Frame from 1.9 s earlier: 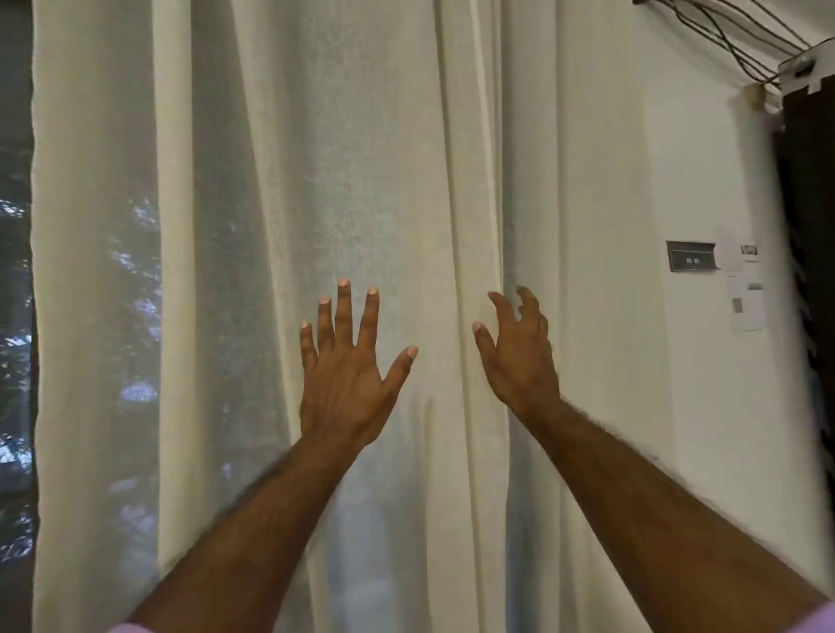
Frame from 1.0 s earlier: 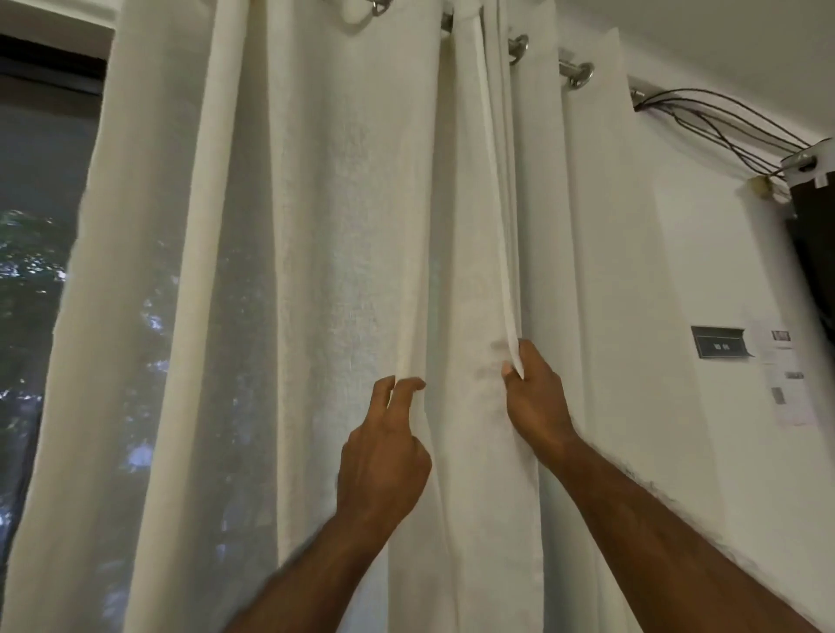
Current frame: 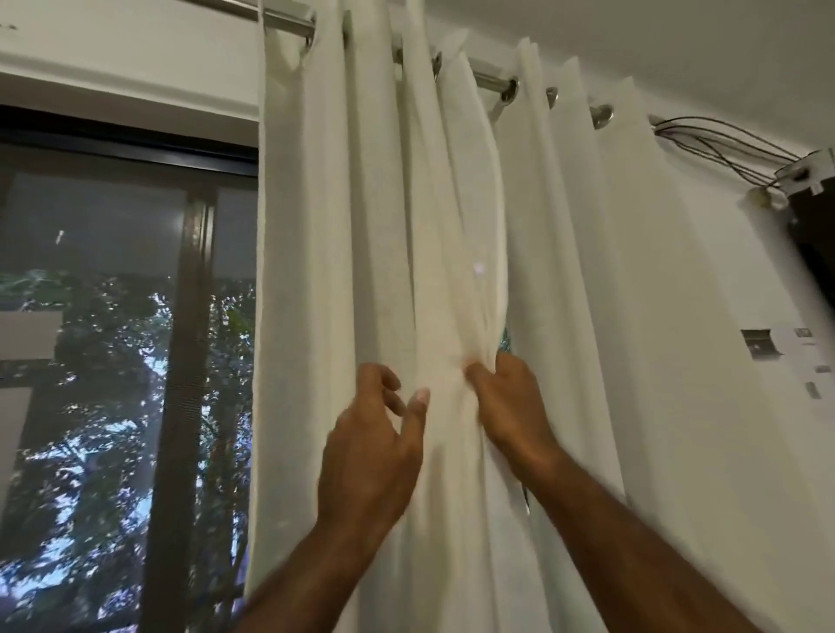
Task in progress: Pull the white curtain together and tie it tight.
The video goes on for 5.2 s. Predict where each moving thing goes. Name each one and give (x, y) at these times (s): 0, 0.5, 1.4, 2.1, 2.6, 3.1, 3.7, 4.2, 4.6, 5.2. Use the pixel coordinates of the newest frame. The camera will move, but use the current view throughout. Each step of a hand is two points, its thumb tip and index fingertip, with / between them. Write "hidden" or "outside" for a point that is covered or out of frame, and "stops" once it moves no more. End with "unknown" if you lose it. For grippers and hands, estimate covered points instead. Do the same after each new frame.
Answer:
white curtain: (385, 326) (396, 318) (326, 314) (296, 330) (323, 340) (304, 433) (321, 613) outside outside outside
left hand: (432, 394)/(403, 385) (432, 395)/(406, 411) (287, 419)/(273, 436) (327, 417)/(323, 412) (276, 477)/(261, 400) (305, 574)/(299, 493) outside/(301, 577) outside outside outside
right hand: (468, 363)/(460, 358) (520, 357)/(502, 344) (349, 368)/(349, 377) (345, 373)/(345, 382) (376, 417)/(374, 395) (274, 525)/(267, 509) outside outside outside outside

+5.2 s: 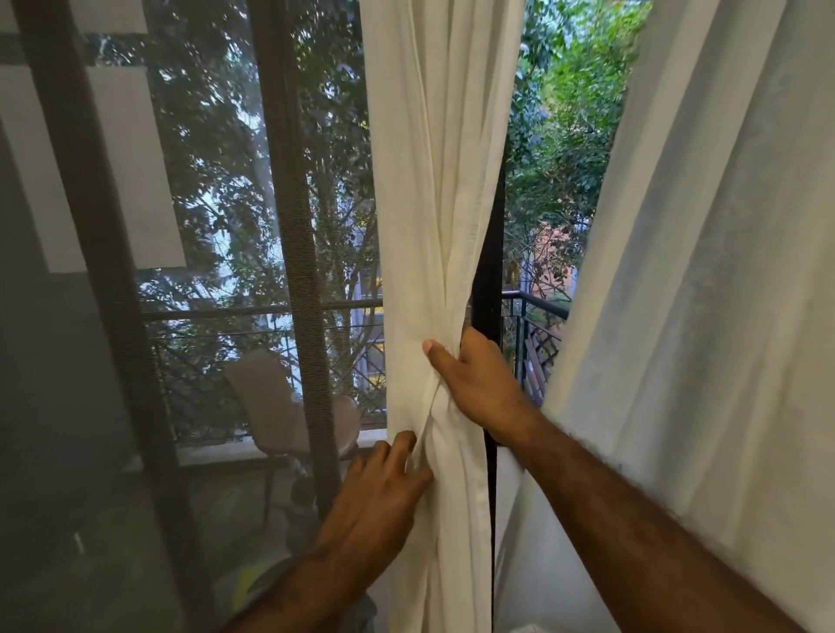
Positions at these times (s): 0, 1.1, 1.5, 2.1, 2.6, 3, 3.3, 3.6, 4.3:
white curtain: (424, 307) (451, 319) (433, 318) (435, 306) (424, 308) (416, 308) (416, 305) (410, 306) (426, 291)
left hand: (400, 522)/(427, 480) (500, 462)/(441, 430) (421, 417)/(416, 410) (442, 422)/(400, 375) (434, 405)/(402, 429) (432, 402)/(402, 389) (427, 467)/(426, 431) (425, 409)/(406, 404) (439, 450)/(457, 415)
right hand: (429, 337)/(432, 316) (473, 488)/(448, 434) (481, 486)/(465, 463) (443, 422)/(432, 401) (451, 421)/(431, 431) (443, 431)/(439, 412) (447, 441)/(438, 410) (432, 452)/(430, 406) (452, 439)/(450, 393)

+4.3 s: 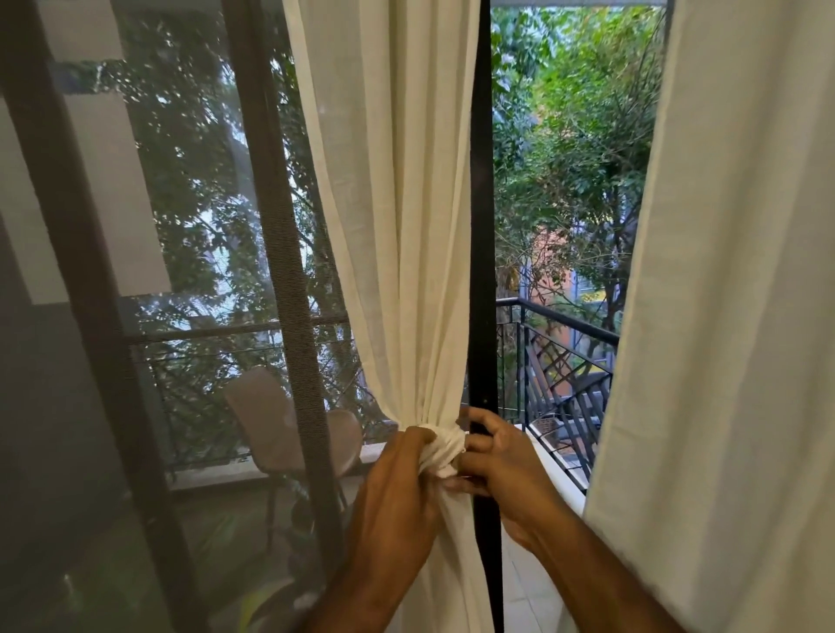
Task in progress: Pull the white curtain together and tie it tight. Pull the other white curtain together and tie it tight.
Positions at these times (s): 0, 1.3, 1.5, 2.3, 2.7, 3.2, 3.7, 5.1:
white curtain: (411, 313) (551, 263) stops
white curtain: (731, 313) (731, 313) (731, 313) (731, 313) outside outside outside outside
left hand: (432, 481)/(449, 443) (476, 390)/(483, 370) (547, 332)/(563, 325) outside outside (708, 101)/(754, 44) outside outside
right hand: (446, 467)/(443, 417) (492, 441)/(472, 426) (584, 390)/(558, 375) outside outside (700, 73)/(679, 71) outside outside/(829, 16)

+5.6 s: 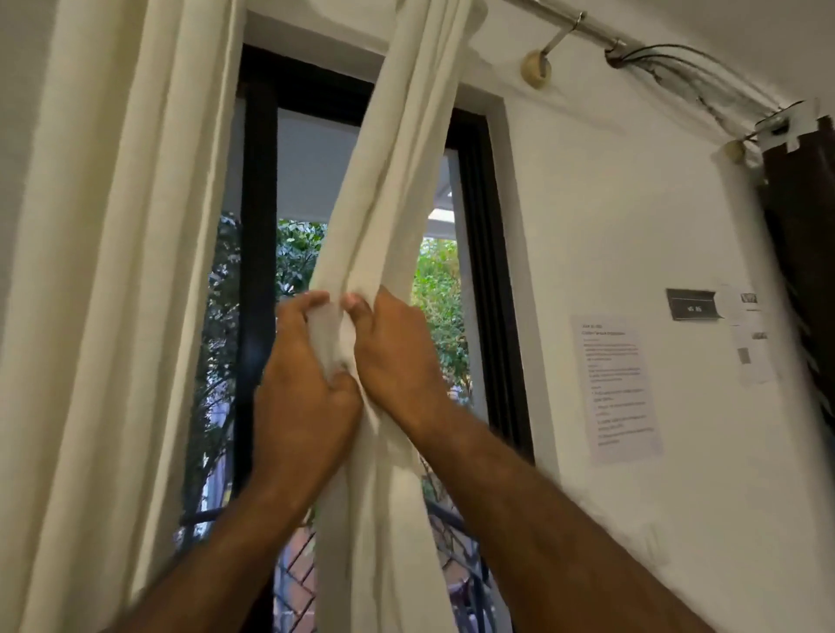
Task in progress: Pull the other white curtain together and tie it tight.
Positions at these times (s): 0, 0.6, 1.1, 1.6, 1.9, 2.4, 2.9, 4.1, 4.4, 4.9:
white curtain: (359, 294) (414, 478) (421, 554) (428, 548) (437, 552) (452, 552) (432, 550) (440, 544) (448, 544) (456, 558)
left hand: (341, 368)/(329, 295) (431, 520)/(417, 456) (397, 600)/(404, 570) outside (423, 624)/outside outside outside outside/(460, 632) outside/(427, 625) outside
right hand: (354, 291)/(353, 298) (458, 417)/(395, 430) outside (423, 617)/outside outside outside outside outside outside outside

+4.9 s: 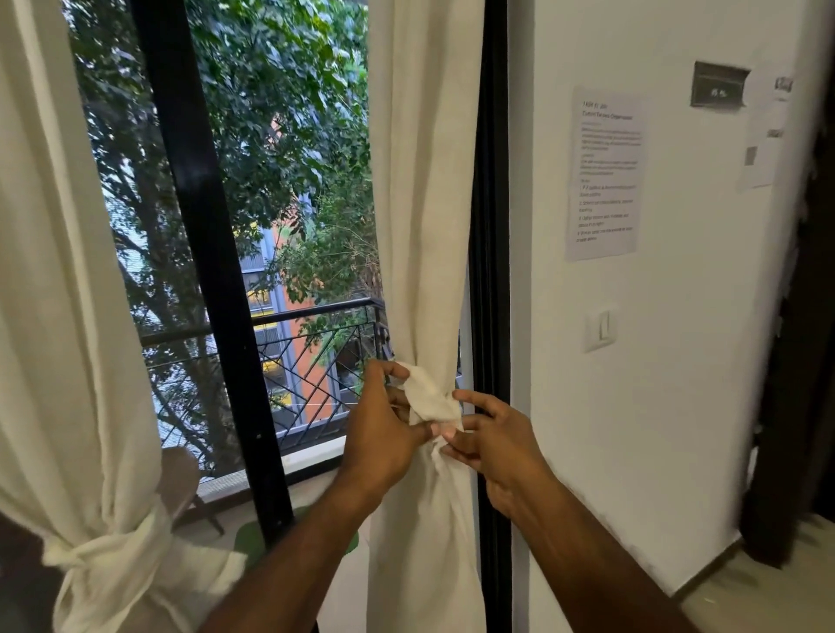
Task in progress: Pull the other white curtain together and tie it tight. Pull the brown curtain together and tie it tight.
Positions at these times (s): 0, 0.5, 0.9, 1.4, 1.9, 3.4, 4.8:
white curtain: (423, 320) (423, 319) (426, 316) (447, 320) (447, 320) hidden hidden
brown curtain: (799, 352) (799, 352) (799, 352) (799, 352) (799, 352) (799, 352) outside
left hand: (448, 427)/(407, 379) (448, 433)/(406, 377) (429, 430)/(396, 386) (442, 394)/(439, 385) (652, 305)/(647, 299) outside outside
right hand: (442, 433)/(450, 397) (451, 420)/(454, 401) (468, 415)/(463, 415) (486, 423)/(498, 397) (718, 317)/(714, 341) outside outside

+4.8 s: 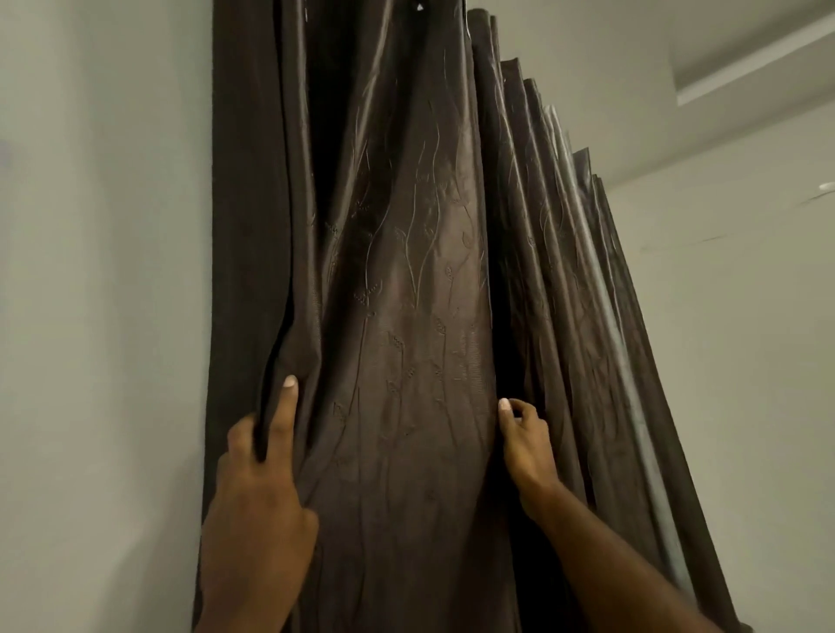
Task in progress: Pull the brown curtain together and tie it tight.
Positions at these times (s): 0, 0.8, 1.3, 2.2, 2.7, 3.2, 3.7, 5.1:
brown curtain: (359, 326) (185, 337) (188, 273) (208, 285) (182, 282) (216, 386) (184, 553) (252, 589)
left hand: (304, 503)/(286, 380) (104, 478)/(97, 374) (63, 451)/(72, 396) (200, 464)/(145, 333) (217, 439)/(217, 398) (142, 502)/(131, 377) (219, 596)/(255, 491) outside
right hand: (501, 398)/(508, 399) (196, 358)/(181, 371) (308, 383)/(269, 374) (209, 337)/(233, 343) (177, 342)/(189, 353) (261, 433)/(247, 363) (181, 597)/(173, 558) outside

